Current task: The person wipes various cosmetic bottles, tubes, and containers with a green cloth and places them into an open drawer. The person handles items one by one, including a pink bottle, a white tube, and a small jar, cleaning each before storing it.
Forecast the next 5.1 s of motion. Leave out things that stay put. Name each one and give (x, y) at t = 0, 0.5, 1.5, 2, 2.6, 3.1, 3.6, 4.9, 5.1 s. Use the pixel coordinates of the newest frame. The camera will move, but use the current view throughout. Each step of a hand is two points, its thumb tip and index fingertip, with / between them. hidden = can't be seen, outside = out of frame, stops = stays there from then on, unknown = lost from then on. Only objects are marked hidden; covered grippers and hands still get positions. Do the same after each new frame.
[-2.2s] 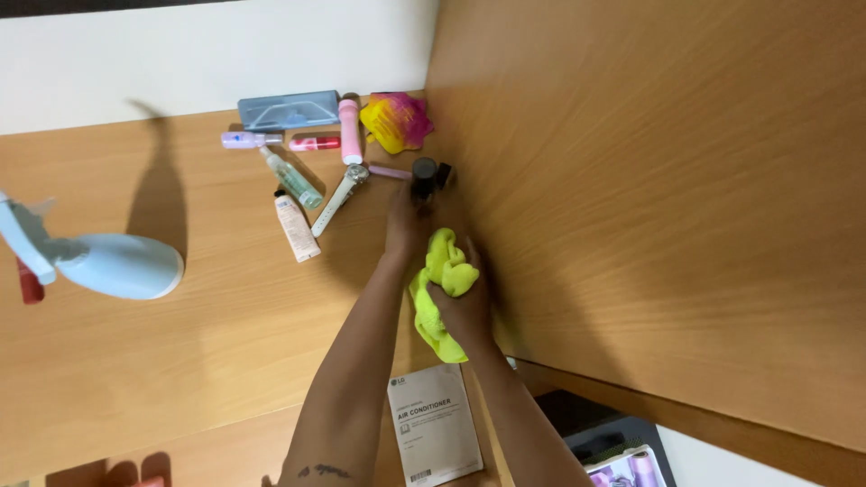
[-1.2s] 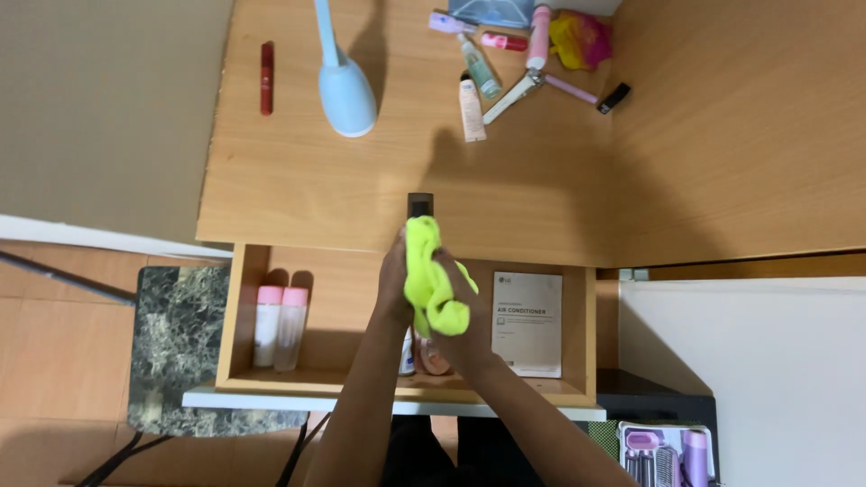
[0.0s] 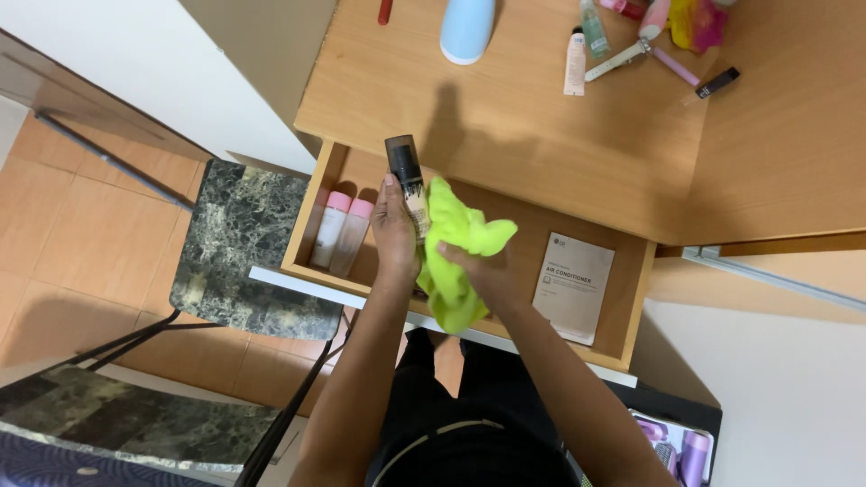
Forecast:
neon green cloth: (460, 250) (456, 279) (481, 267) (484, 263) (484, 261) (493, 262) (504, 292) (584, 244) (603, 215)
foundation bottle with black cap: (409, 184) (394, 181) (378, 229) (378, 234) (380, 234) (382, 234) (370, 250) stops
left hand: (387, 181)/(413, 177) (407, 189)/(385, 167) (374, 249)/(383, 211) (378, 246)/(390, 221) (376, 246)/(368, 235) (396, 250)/(385, 227) (426, 276)/(425, 254) (537, 190)/(528, 186) (563, 142)/(561, 124)
right hand: (439, 243)/(449, 222) (450, 248)/(442, 240) (468, 253)/(472, 237) (470, 250)/(474, 235) (470, 249)/(474, 232) (481, 250)/(482, 235) (494, 282)/(488, 269) (588, 243)/(596, 206) (613, 210)/(629, 191)

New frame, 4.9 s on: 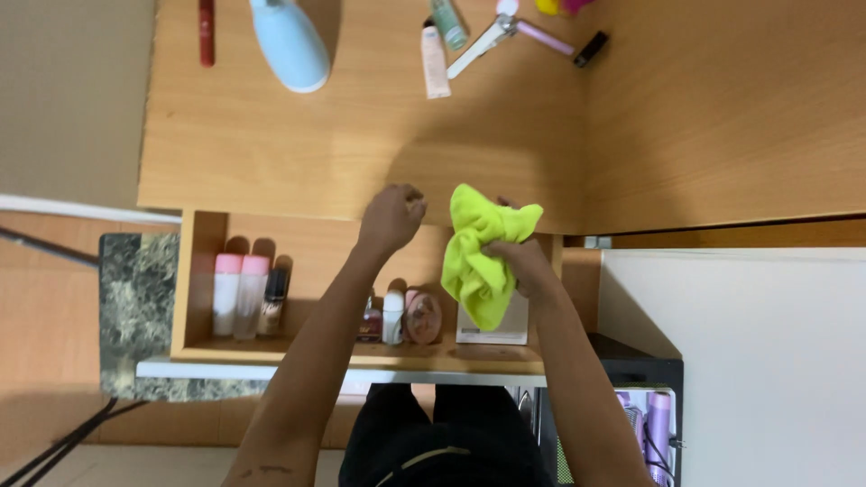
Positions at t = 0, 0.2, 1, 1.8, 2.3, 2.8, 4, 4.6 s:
neon green cloth: (482, 253) (497, 214) (497, 220) (385, 209) (310, 263) (355, 258) (334, 337) (351, 333)
pale pink cream tube: (434, 61) (434, 61) (426, 75) (371, 143) (318, 210) (275, 274) hidden hidden
left hand: (423, 204)/(417, 198) (439, 141)/(432, 121) (426, 95)/(391, 82) (380, 231)/(390, 189) (274, 252)/(314, 220) (275, 274)/(272, 248) (335, 339)/(333, 305) (332, 334)/(329, 311)
right hand: (483, 253)/(487, 206) (504, 209)/(520, 178) (509, 207)/(514, 192) (396, 230)/(400, 163) (321, 275)/(311, 218) (354, 277)/(354, 241) (330, 337)/(327, 310) (356, 331)/(344, 308)

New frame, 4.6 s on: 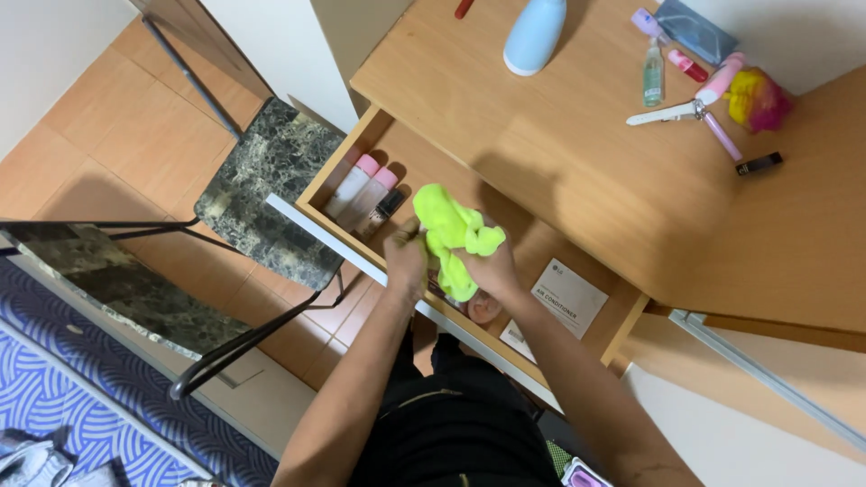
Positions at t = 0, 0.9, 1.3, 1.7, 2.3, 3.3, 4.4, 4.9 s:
neon green cloth: (452, 237) (456, 230) (514, 262) (513, 272) (512, 273) (607, 206) (608, 206) (519, 171)
pale pink cream tube: hidden (460, 168) (410, 227) (412, 235) (419, 234) hidden hidden hidden
small clear green spray bottle: (654, 74) (654, 74) (654, 74) (654, 74) (654, 74) (654, 74) (601, 127) (536, 160)
left hand: (427, 234)/(435, 216) (444, 178)/(462, 192) (414, 227)/(408, 225) (406, 242)/(405, 233) (408, 229)/(407, 215) (623, 100)/(608, 105) (585, 138)/(584, 139) (508, 146)/(512, 132)
right hand: (456, 238)/(462, 214) (446, 234)/(462, 209) (507, 257)/(519, 241) (511, 264)/(526, 252) (517, 263)/(531, 254) (625, 198)/(630, 195) (621, 201)/(629, 194) (512, 179)/(522, 164)

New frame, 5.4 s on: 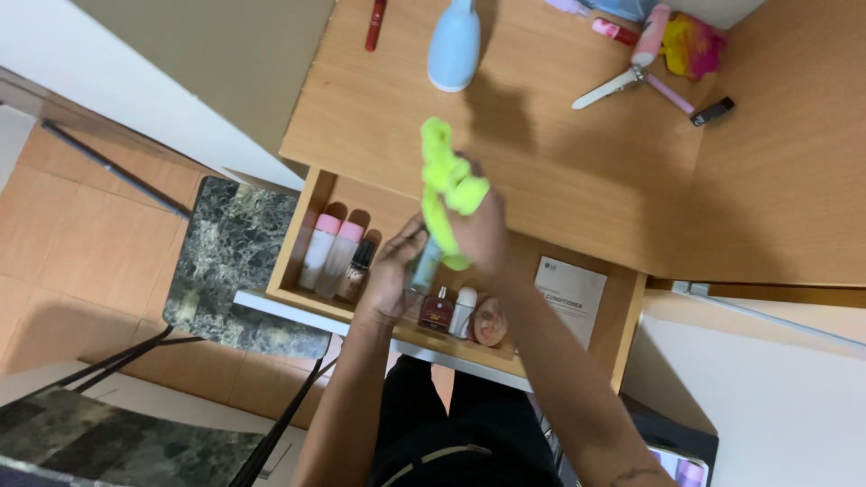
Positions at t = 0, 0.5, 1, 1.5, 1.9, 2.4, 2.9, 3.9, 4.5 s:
neon green cloth: (447, 187) (402, 239) (460, 299) (508, 306) (505, 305) (509, 301) (526, 299) (559, 259) (639, 196)
pale pink cream tube: hidden hidden (404, 291) (404, 291) (404, 291) (404, 291) (404, 289) (428, 295) (428, 295)
small clear green spray bottle: (426, 264) (382, 285) (348, 238) (368, 259) stops
left hand: (417, 230)/(432, 207) (366, 231)/(388, 198) (345, 224)/(355, 211) (372, 271)/(362, 249) (369, 270)/(372, 234) (378, 273)/(386, 239) (410, 281)/(392, 270) (504, 236)/(494, 238) (646, 150)/(649, 141)
right hand: (435, 193)/(447, 156) (400, 258)/(406, 235) (453, 300)/(456, 276) (510, 299)/(523, 277) (506, 297)/(513, 278) (509, 291)/(518, 272) (531, 288)/(538, 269) (568, 252)/(574, 240) (636, 191)/(657, 187)

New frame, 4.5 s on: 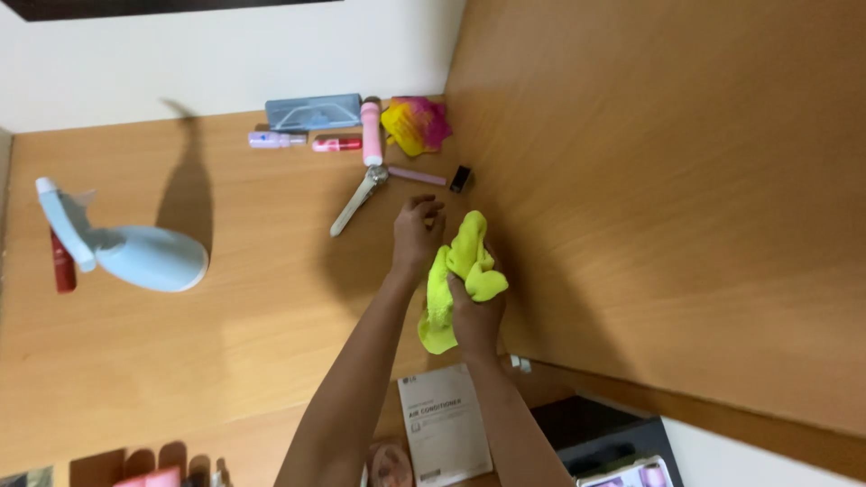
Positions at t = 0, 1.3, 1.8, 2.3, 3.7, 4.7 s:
neon green cloth: (457, 277) (474, 284) (355, 430) outside outside outside
e.l.f. concealer with black cap: (457, 184) (433, 268) (287, 365) hidden outside outside
left hand: (443, 215)/(441, 204) (425, 255)/(437, 246) (278, 331)/(287, 328) (254, 434)/(259, 388) (222, 454)/(243, 445) (232, 445)/(252, 422)
right hand: (449, 278)/(470, 256) (466, 303)/(473, 277) (360, 448)/(346, 400) outside/(232, 468) outside outside/(288, 486)

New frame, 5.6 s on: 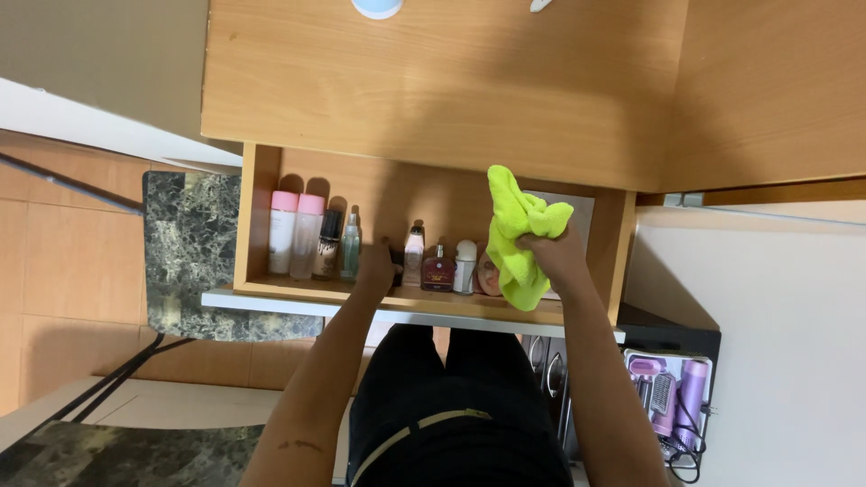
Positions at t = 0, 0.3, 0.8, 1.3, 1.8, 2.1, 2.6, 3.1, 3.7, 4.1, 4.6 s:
neon green cloth: (521, 235) (520, 232) (526, 221) (572, 141) (576, 94) (567, 106) (569, 117) (531, 144) (466, 209) (444, 233) (545, 228)
wristwatch with white strap: (540, 4) (540, 4) (540, 4) (540, 4) outside outside (550, 22) (496, 93) (421, 179) (376, 189) (381, 229)
left hand: (391, 249)/(387, 243) (397, 269)/(388, 247) (448, 212)/(435, 206) (545, 80)/(542, 71) (549, 15)/outside (533, 24)/(528, 5) (523, 67)/(529, 51) (493, 127)/(486, 104) (431, 203)/(419, 157) (383, 190)/(382, 169) (383, 225)/(377, 209)
right hand: (518, 241)/(525, 211) (516, 239)/(519, 207) (527, 226)/(554, 170) (575, 138)/(606, 93) (583, 85)/(605, 46) (575, 98)/(583, 70) (582, 114)/(581, 96) (527, 166)/(541, 109) (473, 233)/(475, 174) (458, 248)/(456, 200) (551, 237)/(558, 197)

